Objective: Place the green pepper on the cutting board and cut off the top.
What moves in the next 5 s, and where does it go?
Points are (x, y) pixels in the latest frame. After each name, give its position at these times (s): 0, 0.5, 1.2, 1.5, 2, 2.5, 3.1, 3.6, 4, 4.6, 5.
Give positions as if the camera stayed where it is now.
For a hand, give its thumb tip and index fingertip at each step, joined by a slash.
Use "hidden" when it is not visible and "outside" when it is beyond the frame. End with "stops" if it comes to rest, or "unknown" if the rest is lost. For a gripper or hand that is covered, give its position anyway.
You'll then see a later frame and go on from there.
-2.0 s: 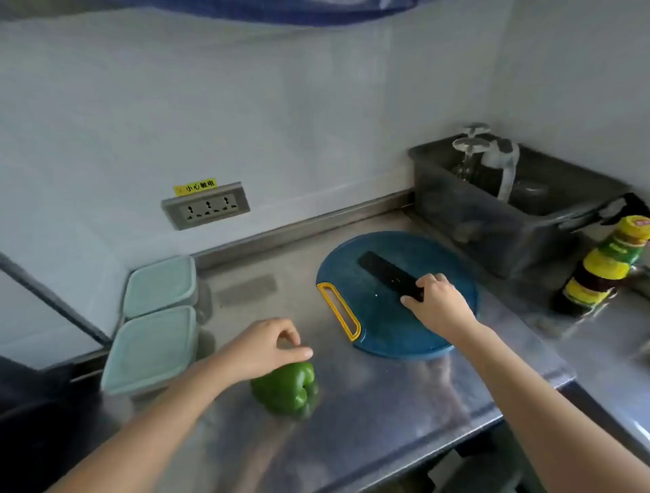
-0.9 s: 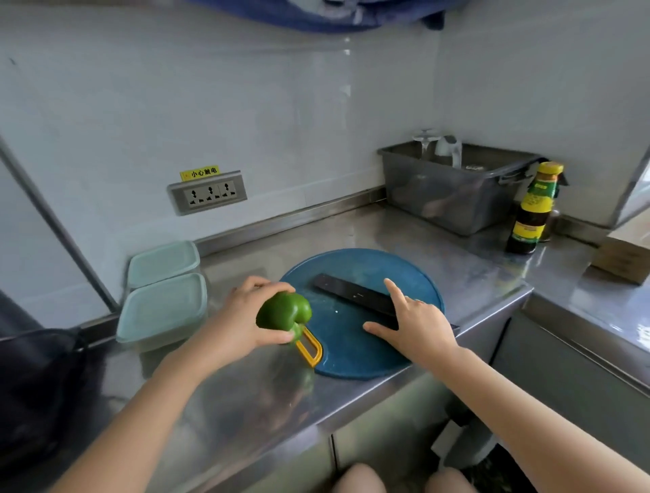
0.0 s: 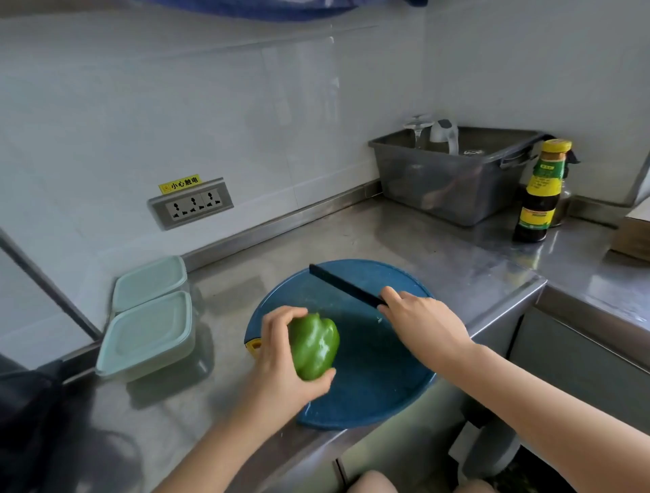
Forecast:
green bell pepper: (312, 346) (323, 347) (336, 352) (338, 352) (338, 360) (348, 370) (337, 357) (321, 353) (315, 335) (349, 335) (407, 332)
black kitchen knife: (366, 296) (340, 322) (331, 305) (327, 306) (320, 299) (319, 297) (349, 306) (354, 286) (351, 290) (358, 294) (358, 294)
small green pepper stem: hidden hidden hidden hidden hidden hidden hidden (344, 334) (338, 323) (377, 319) (536, 355)
left hand: (336, 373)/(311, 316) (357, 371)/(315, 321) (360, 381)/(329, 327) (362, 374)/(329, 322) (361, 373)/(333, 331) (363, 384)/(329, 338) (362, 382)/(324, 328) (351, 382)/(320, 326) (342, 370)/(319, 310) (376, 370)/(347, 308) (427, 361)/(397, 299)
right hand: (379, 301)/(395, 305) (360, 328)/(376, 332) (338, 301)/(356, 313) (333, 302)/(348, 311) (338, 316)/(338, 314) (337, 318)/(335, 314) (357, 311)/(358, 317) (362, 287)/(373, 296) (365, 298)/(366, 284) (383, 326)/(369, 316) (552, 368)/(537, 371)

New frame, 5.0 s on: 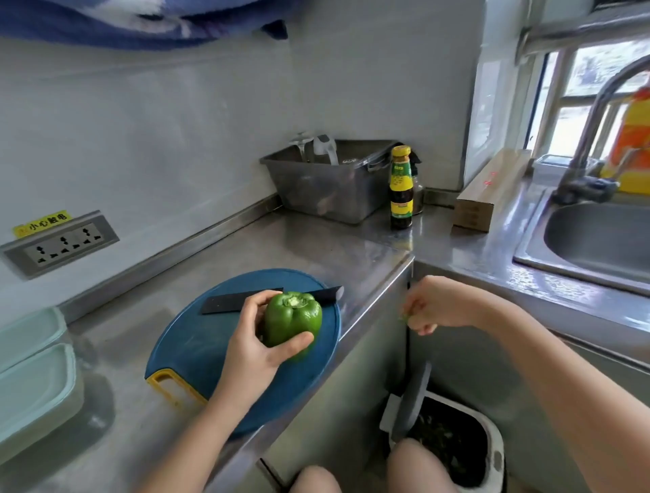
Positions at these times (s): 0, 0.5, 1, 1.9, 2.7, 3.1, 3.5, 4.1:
green bell pepper: (291, 319) (287, 337) (211, 332) (198, 325) (197, 325) (195, 331) stops
black kitchen knife: (254, 301) (254, 301) (269, 301) (237, 291) (242, 311) (237, 314) (228, 310) (233, 311)
left hand: (312, 340)/(285, 294) (304, 340)/(276, 307) (237, 342)/(217, 303) (229, 335)/(218, 308) (237, 337)/(217, 315) (233, 338)/(213, 318) (228, 337)/(208, 318) (227, 332)/(210, 315)
right hand: (416, 322)/(409, 327) (452, 338)/(460, 343) (315, 292)/(294, 259) (266, 305)/(290, 317) (270, 343)/(286, 344) (266, 343)/(283, 342) (256, 333)/(274, 333) (261, 332)/(280, 334)

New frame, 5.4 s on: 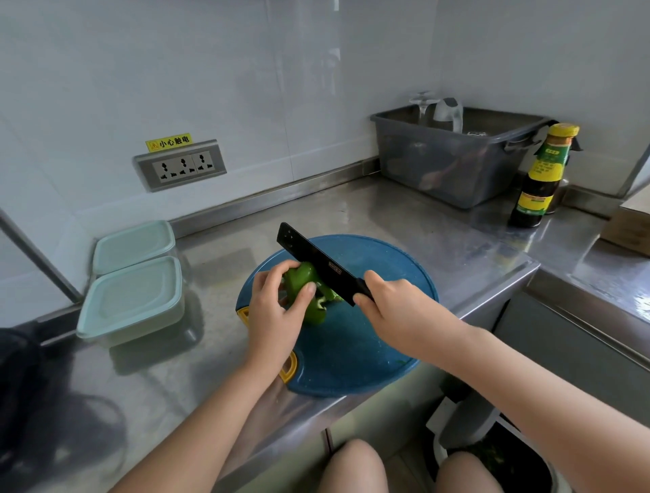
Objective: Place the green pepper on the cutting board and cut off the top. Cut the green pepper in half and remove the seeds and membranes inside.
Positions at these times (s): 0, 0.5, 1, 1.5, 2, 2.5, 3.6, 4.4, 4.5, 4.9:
green bell pepper: (307, 291) (300, 278) (312, 264) (312, 264) (312, 264) (312, 264) (332, 262) (596, 404) (596, 418) (591, 431)
green pepper half: hidden hidden (288, 294) (267, 275) (269, 279) (275, 284) (256, 277) stops
black kitchen knife: (333, 274) (332, 298) (300, 282) (327, 263) (381, 227) (378, 240) (368, 255) stops
left hand: (311, 283)/(300, 264) (288, 266)/(283, 262) (317, 316)/(278, 269) (291, 297)/(251, 259) (289, 293)/(257, 263) (293, 298)/(262, 264) (338, 278)/(309, 249) (561, 391)/(561, 384) (572, 402)/(568, 395) (583, 448)/(551, 378)
right hand: (353, 293)/(373, 300) (345, 308)/(365, 315) (327, 306)/(330, 299) (344, 272)/(362, 290) (398, 239)/(413, 245) (394, 248)/(405, 241) (390, 250)/(383, 243) (620, 439)/(621, 432) (606, 445)/(611, 444) (579, 407)/(575, 392)

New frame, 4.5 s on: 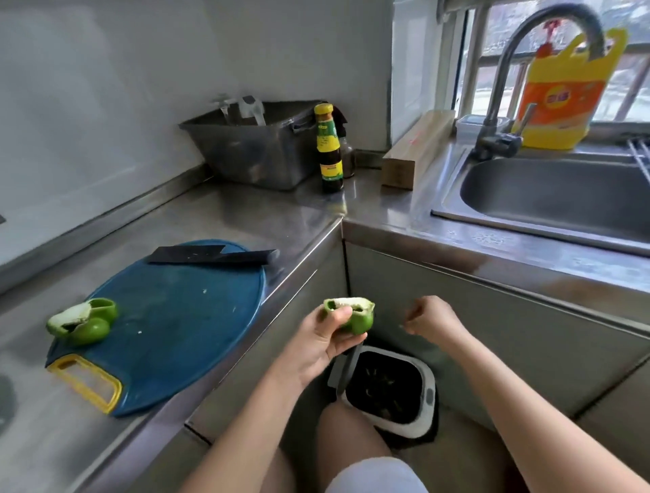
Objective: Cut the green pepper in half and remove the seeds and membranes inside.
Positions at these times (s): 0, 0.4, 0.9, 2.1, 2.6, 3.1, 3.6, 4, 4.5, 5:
green bell pepper: (349, 314) (371, 325) (383, 335) (369, 326) (364, 317) (369, 316) (368, 320) (367, 321) (367, 321) (358, 318)
left hand: (356, 310)/(359, 307) (382, 340)/(363, 300) (377, 318)/(381, 314) (363, 307)/(381, 323) (357, 305)/(369, 311) (365, 309)/(372, 305) (362, 310)/(374, 307) (362, 312)/(378, 310) (365, 310)/(383, 322) (350, 308)/(365, 312)
right hand: (408, 331)/(408, 328) (382, 312)/(383, 303) (381, 337)/(373, 314) (374, 317)/(373, 320) (385, 302)/(375, 298) (362, 309)/(365, 310) (366, 312)/(376, 317) (371, 312)/(369, 319) (378, 317)/(383, 321) (381, 331)/(386, 333)

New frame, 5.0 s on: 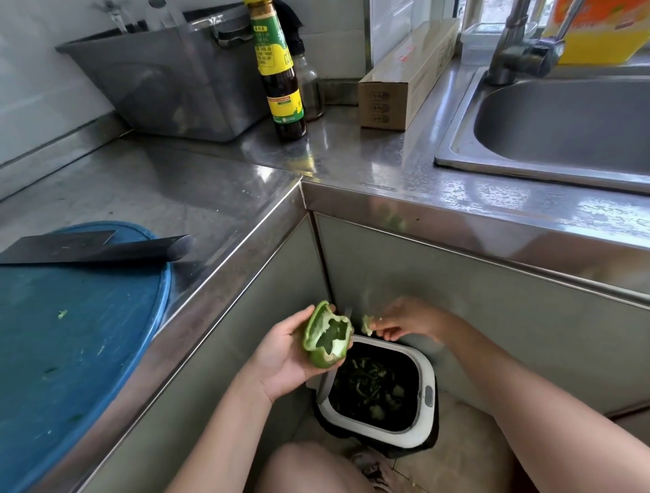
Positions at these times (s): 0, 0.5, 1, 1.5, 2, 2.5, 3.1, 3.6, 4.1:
green bell pepper: (327, 334) (323, 330) (321, 328) (328, 332) (325, 334) (300, 313) (303, 320) (313, 323) (309, 315)
left hand: (319, 310)/(343, 311) (310, 311)/(330, 299) (305, 305)/(324, 296) (328, 334)/(332, 301) (322, 339)/(328, 300) (286, 324)/(295, 278) (298, 345)/(301, 281) (322, 337)/(325, 279) (322, 326)/(326, 274)
right hand: (366, 331)/(373, 333) (380, 335)/(366, 342) (357, 304)/(364, 317) (340, 324)/(342, 319) (340, 322)/(333, 315) (356, 292)/(356, 286) (323, 321)/(318, 305) (305, 322)/(301, 326) (313, 314)/(301, 323)

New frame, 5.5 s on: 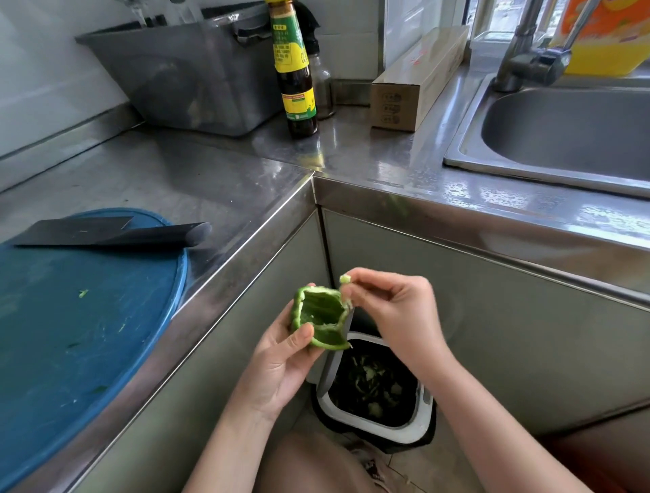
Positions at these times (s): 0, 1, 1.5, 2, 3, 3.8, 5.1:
left hand: (320, 332)/(326, 289) (347, 341)/(336, 283) (332, 334)/(334, 292) (302, 286)/(334, 290) (319, 300)/(340, 297) (313, 309)/(336, 295) (313, 294)/(337, 285)
right hand: (345, 290)/(341, 281) (335, 327)/(335, 328) (352, 302)/(349, 299) (373, 296)/(366, 288) (363, 337)/(335, 309) (353, 349)/(328, 310) (346, 328)/(324, 276)

